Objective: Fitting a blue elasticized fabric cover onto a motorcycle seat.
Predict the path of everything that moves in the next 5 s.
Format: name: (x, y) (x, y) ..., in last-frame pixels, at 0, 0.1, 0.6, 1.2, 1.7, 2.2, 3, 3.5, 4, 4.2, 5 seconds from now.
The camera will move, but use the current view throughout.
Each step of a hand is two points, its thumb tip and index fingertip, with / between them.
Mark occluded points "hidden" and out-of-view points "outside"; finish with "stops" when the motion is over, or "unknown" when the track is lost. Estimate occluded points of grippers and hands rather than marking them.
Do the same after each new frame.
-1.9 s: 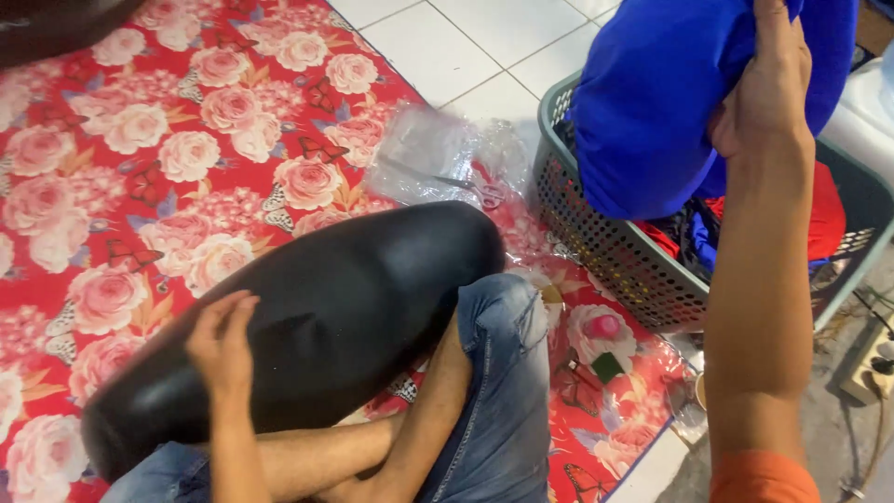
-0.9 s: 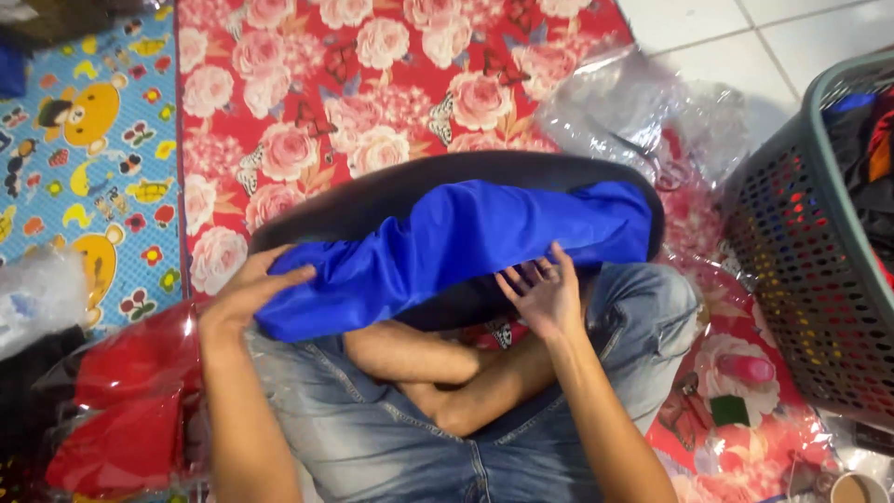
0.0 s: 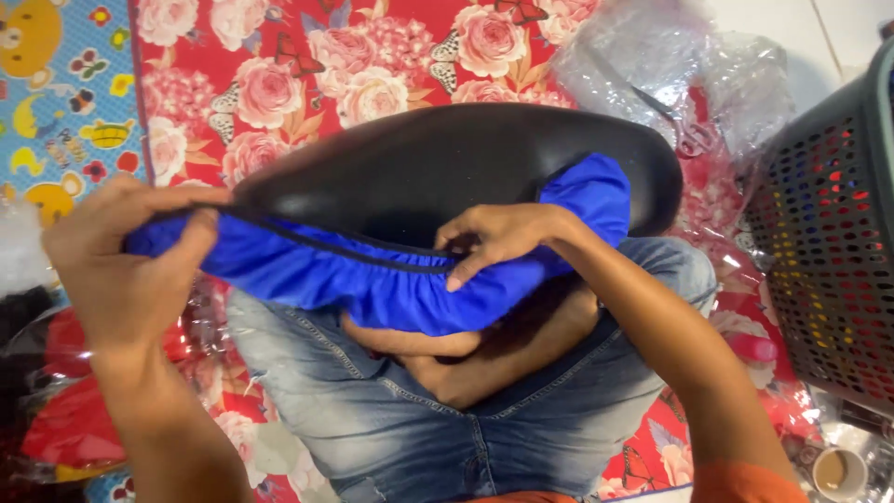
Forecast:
blue elasticized fabric seat cover: (405, 286) (388, 269) (382, 189) (406, 165) (401, 160) (394, 159) stops
left hand: (209, 218)/(212, 189) (162, 188)/(153, 169) (73, 173)/(60, 154) (257, 269)/(258, 255) (418, 222)/(424, 210) (411, 197)/(411, 190) (417, 210)/(410, 208) (408, 212)/(401, 197) (394, 206)/(396, 204) (424, 215)/(416, 203) (414, 208)/(415, 222)
right hand: (456, 286)/(447, 268) (474, 275)/(474, 244) (585, 129)/(576, 116) (549, 228)/(549, 189) (456, 222)/(450, 209) (445, 211)/(444, 215) (443, 209)/(443, 204) (452, 202)/(452, 215) (454, 207)/(445, 203) (451, 201)/(453, 198) (449, 202)/(458, 217)

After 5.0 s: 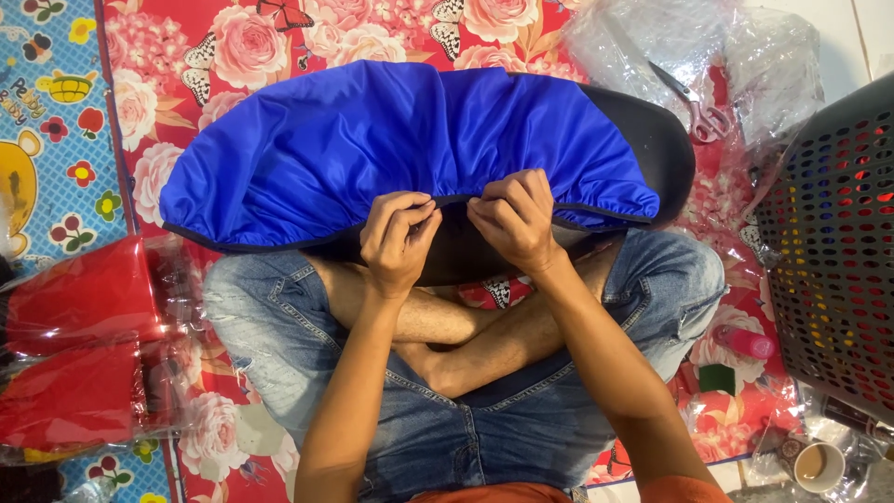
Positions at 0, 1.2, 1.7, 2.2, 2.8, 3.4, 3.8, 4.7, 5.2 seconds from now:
left hand: (429, 193)/(431, 210) (428, 203)/(420, 176) (418, 192)/(415, 205) (379, 186)/(382, 206) (407, 192)/(405, 201) (420, 200)/(424, 194) (457, 214)/(432, 180) (382, 182)/(389, 190) (411, 188)/(415, 182)
right hand: (470, 189)/(479, 206) (490, 170)/(482, 175) (498, 169)/(497, 188) (537, 147)/(537, 178) (508, 181)/(511, 201) (500, 187)/(499, 178) (479, 185)/(491, 191) (537, 152)/(540, 174) (505, 168)/(505, 167)

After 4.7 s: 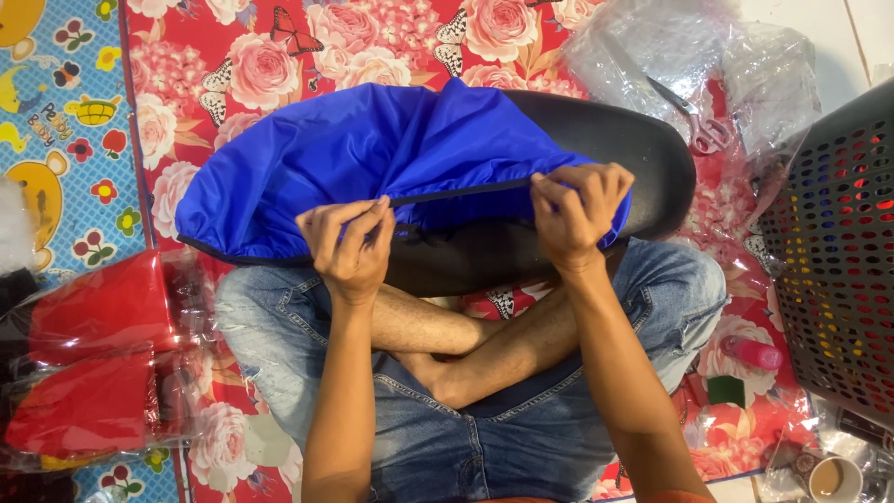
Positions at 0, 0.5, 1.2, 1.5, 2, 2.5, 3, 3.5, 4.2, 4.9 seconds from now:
blue elasticized fabric seat cover: (394, 158) (390, 158) (381, 157) (385, 158) (387, 156) (380, 160) (374, 162) (380, 163) (369, 159) (361, 152)
left hand: (384, 194)/(391, 201) (413, 199)/(415, 194) (396, 195)/(400, 212) (433, 223)/(428, 211) (445, 234)/(412, 203) (406, 199)/(411, 208) (383, 199)/(386, 209) (415, 200)/(418, 212) (405, 187)/(403, 195) (413, 202)/(402, 200)
right hand: (533, 164)/(537, 184) (503, 179)/(502, 178) (516, 177)/(518, 201) (503, 196)/(499, 189) (504, 189)/(504, 204) (500, 180)/(504, 198) (529, 166)/(533, 186) (542, 161)/(535, 179) (503, 181)/(507, 193) (480, 187)/(486, 174)

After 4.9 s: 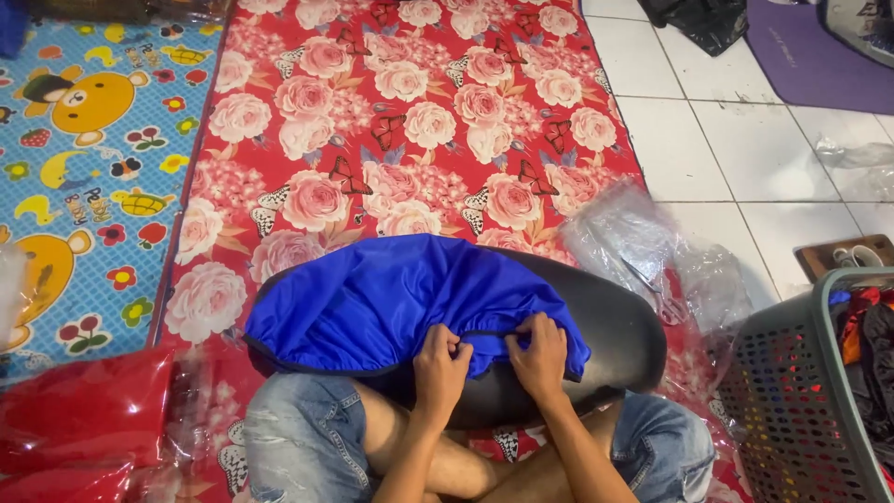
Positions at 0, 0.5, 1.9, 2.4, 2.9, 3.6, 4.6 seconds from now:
blue elasticized fabric seat cover: (415, 296) (414, 299) (430, 311) (449, 291) (425, 285) (419, 272) (445, 274)
left hand: (458, 345)/(452, 343) (457, 348)/(455, 348) (458, 322)/(466, 334) (434, 289)/(436, 297) (446, 318)/(446, 313) (457, 325)/(466, 309) (506, 294)/(522, 294)
right hand: (513, 338)/(521, 328) (508, 341)/(520, 330) (566, 313)/(569, 318) (600, 292)/(592, 300) (525, 312)/(522, 309) (530, 303)/(526, 292) (541, 298)/(535, 310)

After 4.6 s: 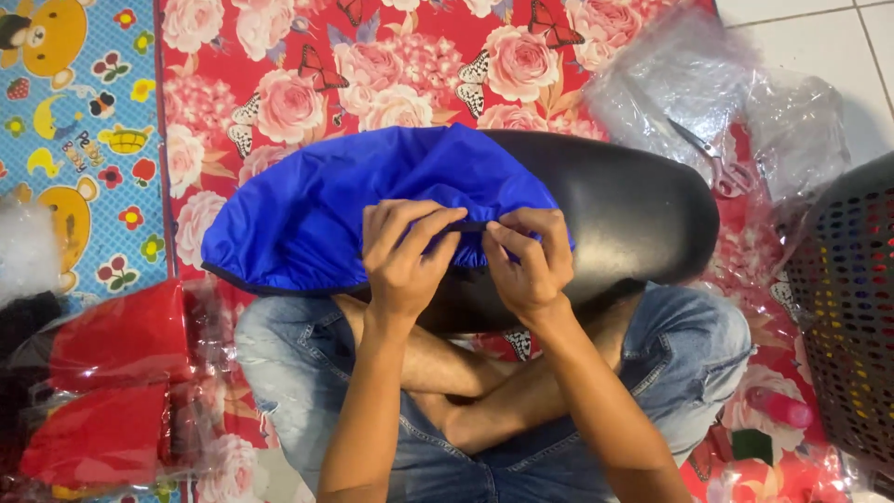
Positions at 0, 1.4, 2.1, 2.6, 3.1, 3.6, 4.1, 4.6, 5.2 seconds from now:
blue elasticized fabric seat cover: (374, 193) (399, 197) (370, 195) (366, 192) (375, 192) (372, 188) (378, 184) (386, 192) (477, 197)
left hand: (455, 208)/(466, 209) (450, 244)/(455, 235) (423, 229)/(416, 241) (394, 216)/(385, 229) (403, 221)/(406, 236) (430, 240)/(427, 227) (462, 241)/(453, 221) (395, 213)/(403, 220) (408, 230)/(405, 241)
right hand: (502, 207)/(492, 223) (551, 198)/(546, 201) (556, 187)/(554, 211) (542, 192)/(550, 205) (524, 204)/(519, 233) (495, 238)/(489, 228) (496, 221)/(494, 234) (519, 202)/(515, 212) (574, 200)/(557, 223)

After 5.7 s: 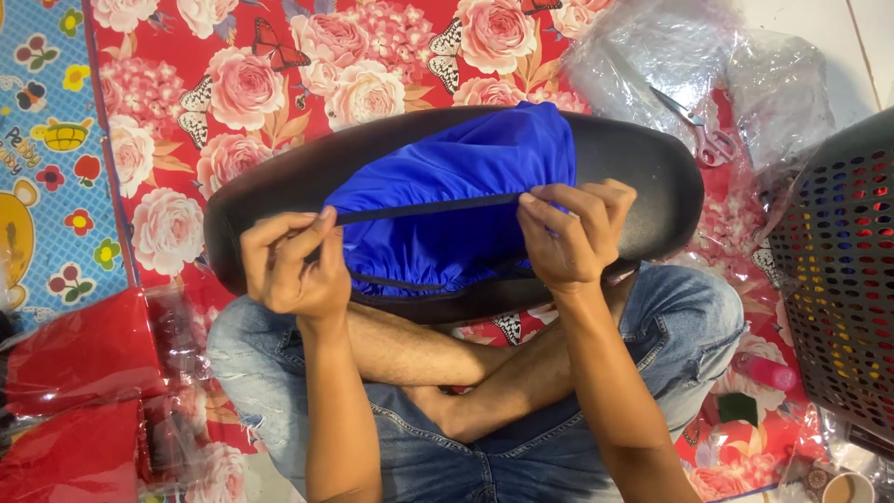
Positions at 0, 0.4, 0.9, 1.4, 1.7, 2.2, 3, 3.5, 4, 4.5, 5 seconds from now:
blue elasticized fabric seat cover: (450, 193) (456, 193) (457, 202) (460, 192) (468, 185) (455, 180) (482, 182) (491, 200) (482, 203) (486, 195) (473, 174)
left hand: (323, 200)/(333, 211) (370, 203)/(369, 201) (365, 209)/(373, 234) (387, 218)/(391, 211) (421, 242)/(397, 196) (352, 205)/(352, 209) (334, 218)/(332, 224) (401, 230)/(400, 218) (412, 233)/(413, 224) (407, 213)/(401, 204) (481, 227)/(485, 205)
right hand: (518, 184)/(523, 200) (499, 183)/(501, 180) (516, 194)/(517, 225) (491, 202)/(490, 180) (495, 198)/(483, 211) (484, 193)/(482, 207) (585, 161)/(596, 187) (514, 213)/(508, 204) (525, 190)/(523, 199) (525, 187)/(526, 182) (513, 198)/(515, 203)

